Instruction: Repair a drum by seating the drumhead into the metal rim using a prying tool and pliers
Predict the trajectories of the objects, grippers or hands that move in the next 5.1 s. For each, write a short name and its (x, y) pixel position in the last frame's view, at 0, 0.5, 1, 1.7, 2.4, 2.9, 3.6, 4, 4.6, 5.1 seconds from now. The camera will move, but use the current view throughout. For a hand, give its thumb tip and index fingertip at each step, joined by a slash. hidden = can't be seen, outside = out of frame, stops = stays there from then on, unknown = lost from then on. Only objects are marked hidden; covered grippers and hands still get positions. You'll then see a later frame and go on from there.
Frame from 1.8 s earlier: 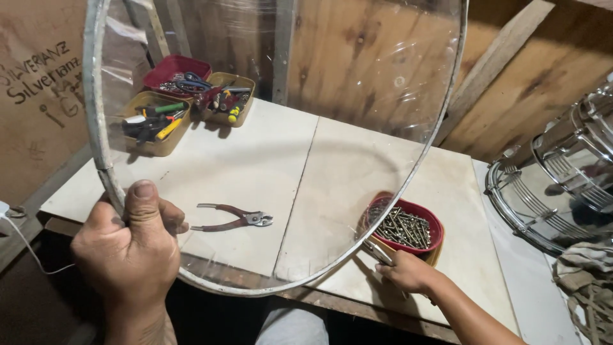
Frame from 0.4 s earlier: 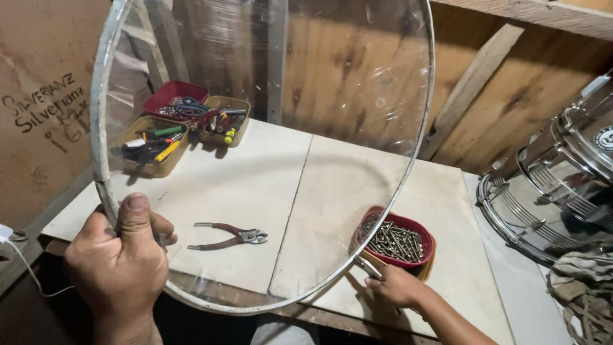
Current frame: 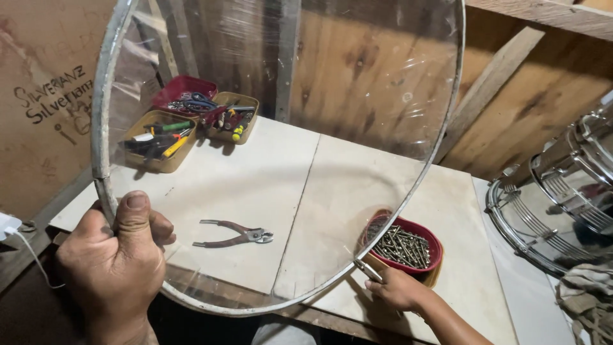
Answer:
clear drumhead with metal rim: (273, 134) (271, 133) (278, 128) (264, 138) (262, 134) (263, 133) (275, 128) (255, 140) (260, 141) (246, 138)
left hand: (133, 189)/(161, 230) (132, 187)/(160, 230) (132, 196)/(164, 235) (124, 196)/(151, 232) (123, 196)/(153, 235) (125, 196)/(154, 236) (128, 198)/(157, 237) (112, 204)/(142, 244) (111, 207)/(131, 246) (103, 200)/(131, 242)
right hand: (364, 283)/(383, 296) (363, 284)/(379, 294) (363, 292)/(369, 296) (363, 282)/(379, 298) (363, 281)/(383, 293) (365, 280)/(384, 291) (367, 291)/(372, 296) (364, 285)/(380, 294) (359, 281)/(379, 290) (356, 279)/(374, 291)

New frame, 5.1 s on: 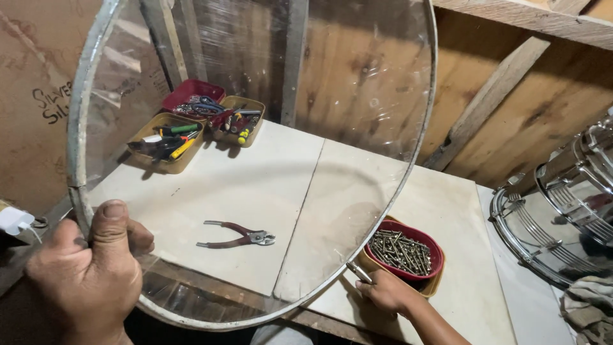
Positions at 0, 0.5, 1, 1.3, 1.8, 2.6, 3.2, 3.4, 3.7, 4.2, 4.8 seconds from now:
clear drumhead with metal rim: (249, 142) (251, 143) (249, 141) (246, 143) (258, 140) (259, 141) (257, 148) (237, 139) (262, 134) (260, 139) (265, 136)
silver locking pliers: (363, 276) (361, 275) (360, 275) (360, 276) (364, 276) (369, 272) (370, 277) (389, 276) (457, 265) (435, 250) (377, 275)
nested red and yellow tubs of screws: (401, 253) (401, 253) (401, 253) (401, 253) (401, 253) (401, 253) (401, 253) (401, 253) (401, 253) (388, 245) (379, 237)
left hand: (112, 199)/(137, 240) (109, 196)/(134, 238) (109, 196)/(132, 241) (109, 196)/(131, 240) (116, 200)/(138, 237) (116, 201)/(135, 238) (118, 213)/(137, 253) (78, 210)/(128, 255) (102, 210)/(133, 252) (92, 202)/(126, 244) (113, 152)/(131, 198)
right hand: (356, 284)/(374, 296) (355, 284)/(366, 292) (355, 295)/(369, 301) (356, 289)/(364, 293) (363, 288)/(369, 296) (368, 286)/(379, 291) (370, 294)/(377, 296) (390, 294)/(386, 290) (449, 281)/(451, 289) (424, 258)/(420, 262) (378, 294)/(380, 296)

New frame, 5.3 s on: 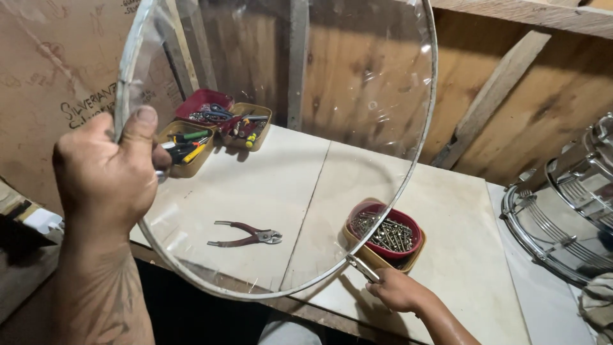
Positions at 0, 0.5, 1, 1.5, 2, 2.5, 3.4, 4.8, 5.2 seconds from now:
clear drumhead with metal rim: (276, 129) (285, 128) (283, 127) (295, 124) (276, 126) (283, 125) (284, 128) (287, 126) (279, 132)
left hand: (146, 109)/(152, 147) (160, 95)/(159, 132) (163, 97)/(155, 140) (179, 117)/(181, 145) (180, 203)/(125, 156) (188, 195)/(167, 185) (156, 194)/(167, 192) (163, 189)/(172, 196) (150, 194)/(160, 199)

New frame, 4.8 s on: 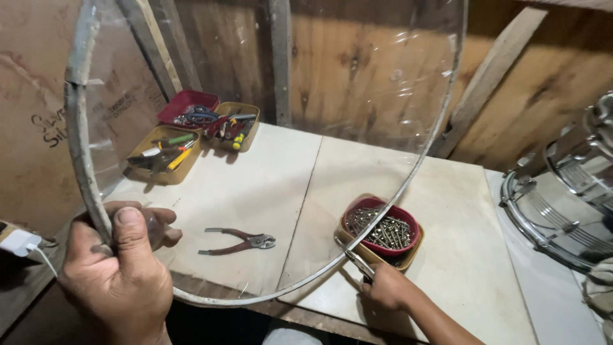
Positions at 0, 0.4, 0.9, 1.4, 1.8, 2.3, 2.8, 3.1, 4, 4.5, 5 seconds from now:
clear drumhead with metal rim: (263, 129) (254, 137) (252, 142) (250, 138) (251, 136) (254, 130) (248, 134) (251, 133) (251, 133) (249, 134) (244, 137)
left hand: (125, 209)/(137, 215) (109, 216)/(123, 220) (102, 217)/(116, 221) (109, 191)/(118, 193) (111, 184)/(118, 190) (116, 181)/(127, 192) (107, 191)/(117, 197) (105, 191)/(120, 199) (107, 185)/(117, 194) (103, 188)/(111, 194) (103, 190)/(113, 198)
right hand: (364, 287)/(367, 283) (365, 286)/(377, 295) (361, 286)/(377, 294) (360, 287)/(376, 295) (359, 286)/(371, 293) (363, 287)/(363, 289) (361, 285)/(373, 296) (363, 284)/(375, 293) (359, 285)/(372, 294) stops

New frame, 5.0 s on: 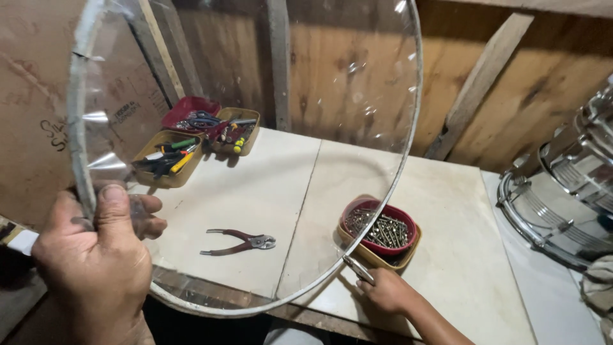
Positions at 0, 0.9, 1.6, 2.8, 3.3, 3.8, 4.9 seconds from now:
clear drumhead with metal rim: (243, 136) (246, 140) (248, 135) (235, 142) (238, 143) (240, 139) (233, 145)
left hand: (111, 186)/(120, 194) (102, 187)/(113, 197) (105, 181)/(113, 197) (87, 192)/(98, 206) (91, 189)/(99, 203) (96, 168)/(104, 185) (85, 183)/(96, 196)

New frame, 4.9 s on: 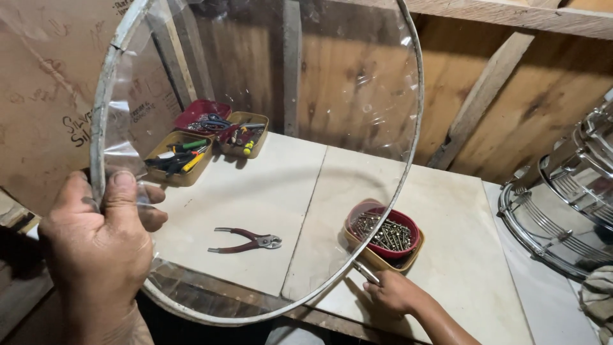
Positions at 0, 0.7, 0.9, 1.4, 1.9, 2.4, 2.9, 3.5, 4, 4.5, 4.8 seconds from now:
clear drumhead with metal rim: (254, 144) (255, 141) (255, 142) (258, 140) (262, 141) (261, 139) (265, 138) (257, 147) (255, 144) (256, 143) (249, 149)
left hand: (122, 171)/(130, 184) (123, 170)/(128, 185) (124, 171)/(129, 187) (124, 171)/(131, 185) (129, 165)/(134, 183) (129, 162)/(135, 179) (129, 163)/(135, 182) (114, 174)/(123, 186) (116, 172)/(122, 181) (117, 169)/(122, 186) (108, 174)/(118, 186)
right hand: (363, 284)/(378, 294) (365, 292)/(370, 293) (366, 298)/(369, 295) (369, 280)/(385, 286) (366, 275)/(387, 284) (371, 289)/(376, 284) (367, 281)/(375, 285) (366, 280)/(383, 290) (364, 279)/(377, 287) (369, 283)/(373, 286) (363, 282)/(378, 290)

